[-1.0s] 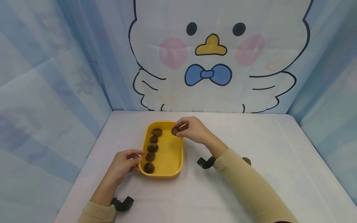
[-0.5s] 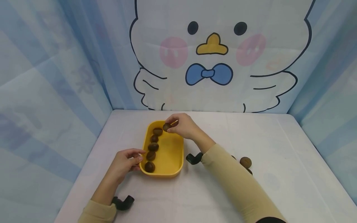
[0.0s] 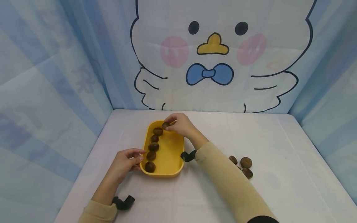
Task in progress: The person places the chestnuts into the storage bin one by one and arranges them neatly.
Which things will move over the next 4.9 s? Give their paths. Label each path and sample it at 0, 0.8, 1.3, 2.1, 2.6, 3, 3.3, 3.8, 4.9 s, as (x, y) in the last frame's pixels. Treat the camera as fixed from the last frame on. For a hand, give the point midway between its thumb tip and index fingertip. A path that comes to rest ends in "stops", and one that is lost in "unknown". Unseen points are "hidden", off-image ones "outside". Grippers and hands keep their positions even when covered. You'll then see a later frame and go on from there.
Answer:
right hand: (166, 126) (165, 129) (166, 131) (168, 128) (170, 128) (175, 128) (179, 128) (197, 129) (234, 145)

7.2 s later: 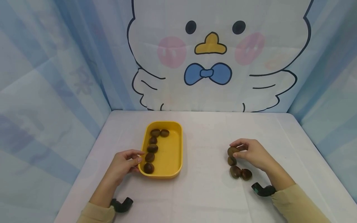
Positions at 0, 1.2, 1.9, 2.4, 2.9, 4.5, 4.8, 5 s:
brown chestnut: (233, 152) (208, 142) (187, 137) (176, 133) (169, 132) (161, 138) stops
right hand: (231, 149) (208, 140) (186, 135) (175, 131) (168, 131) (164, 136) (164, 134) (164, 132)

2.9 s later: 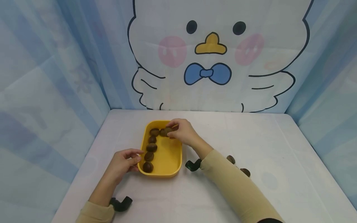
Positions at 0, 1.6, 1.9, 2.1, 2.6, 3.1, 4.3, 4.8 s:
brown chestnut: (168, 131) (161, 137) stops
right hand: (168, 131) (163, 135) (164, 133) (164, 131) (167, 129) (177, 128) (213, 139) (225, 146)

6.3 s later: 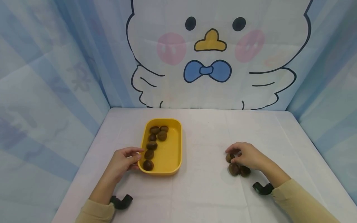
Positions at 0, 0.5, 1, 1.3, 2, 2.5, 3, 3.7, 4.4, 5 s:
brown chestnut: (230, 157) (229, 155) (223, 149) (216, 146) (199, 140) (186, 137) (174, 137) (163, 137) (160, 141) (159, 142)
right hand: (228, 157) (228, 155) (223, 149) (216, 146) (199, 140) (186, 137) (174, 137) (163, 138) (160, 141) (161, 142)

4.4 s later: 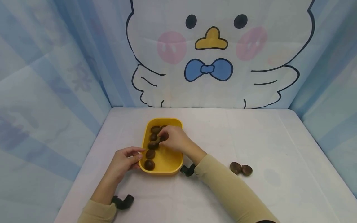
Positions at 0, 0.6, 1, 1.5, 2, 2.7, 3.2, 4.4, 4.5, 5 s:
right hand: (161, 140) (162, 141) (162, 142) (163, 141) (164, 138) (171, 137) (183, 136) (219, 143) (221, 145) (228, 151)

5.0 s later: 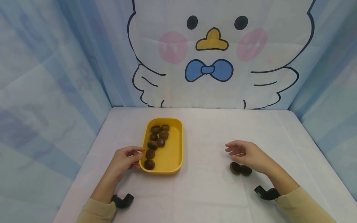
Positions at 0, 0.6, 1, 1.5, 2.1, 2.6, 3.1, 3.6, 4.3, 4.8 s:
brown chestnut: (235, 168) (235, 168) (235, 168) (235, 168) (232, 163) (225, 157) (212, 153) (197, 149) (173, 144) (166, 145)
right hand: (228, 151) (232, 163) (232, 167) (231, 167) (230, 161) (223, 155) (212, 151) (196, 147) (173, 142) (165, 144)

